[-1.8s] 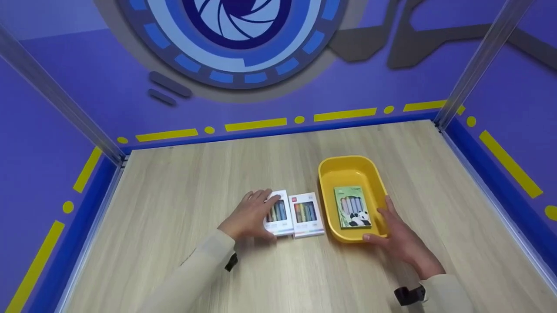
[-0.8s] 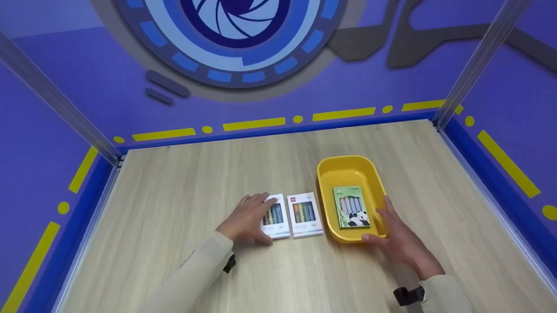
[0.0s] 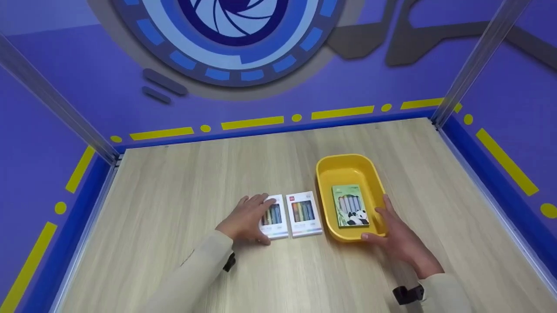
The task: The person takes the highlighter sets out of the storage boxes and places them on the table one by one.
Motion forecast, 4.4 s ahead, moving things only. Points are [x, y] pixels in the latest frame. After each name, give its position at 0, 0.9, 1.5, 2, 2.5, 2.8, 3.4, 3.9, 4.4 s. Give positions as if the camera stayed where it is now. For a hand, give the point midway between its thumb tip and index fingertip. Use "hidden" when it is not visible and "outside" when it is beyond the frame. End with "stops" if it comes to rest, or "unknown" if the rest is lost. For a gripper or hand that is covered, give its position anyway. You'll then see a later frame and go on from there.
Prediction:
left hand: [277, 223] [281, 219] [288, 217] [298, 211] [299, 206] [308, 203] [316, 201] unknown

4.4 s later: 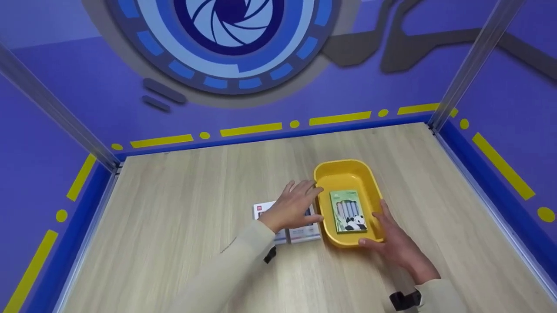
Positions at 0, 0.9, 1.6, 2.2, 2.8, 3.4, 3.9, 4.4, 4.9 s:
left hand: [329, 206] [336, 208] [343, 209] unknown

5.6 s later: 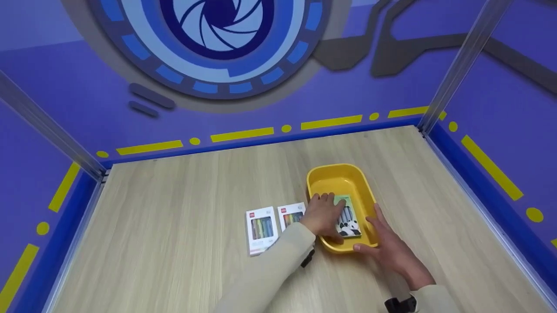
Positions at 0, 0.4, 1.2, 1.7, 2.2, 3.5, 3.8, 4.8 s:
green panda highlighter set box: [343, 217] [343, 217] [342, 211] [339, 207] [337, 206] [326, 203] [323, 204] [312, 205]
left hand: [348, 224] [349, 223] [346, 219] [344, 213] [342, 212] [332, 211] [329, 212] unknown

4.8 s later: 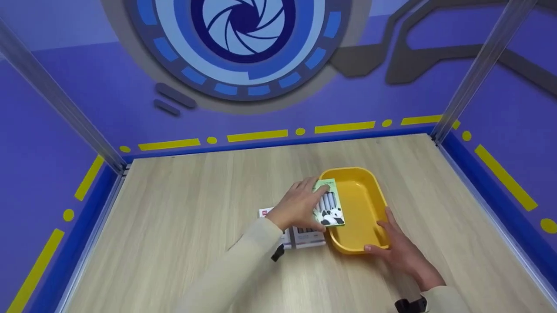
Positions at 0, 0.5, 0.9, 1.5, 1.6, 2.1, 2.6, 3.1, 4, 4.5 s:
green panda highlighter set box: [324, 205] [319, 205] [313, 206] [302, 208] [300, 209] [291, 211] [277, 218] [270, 220] [252, 224] [242, 228]

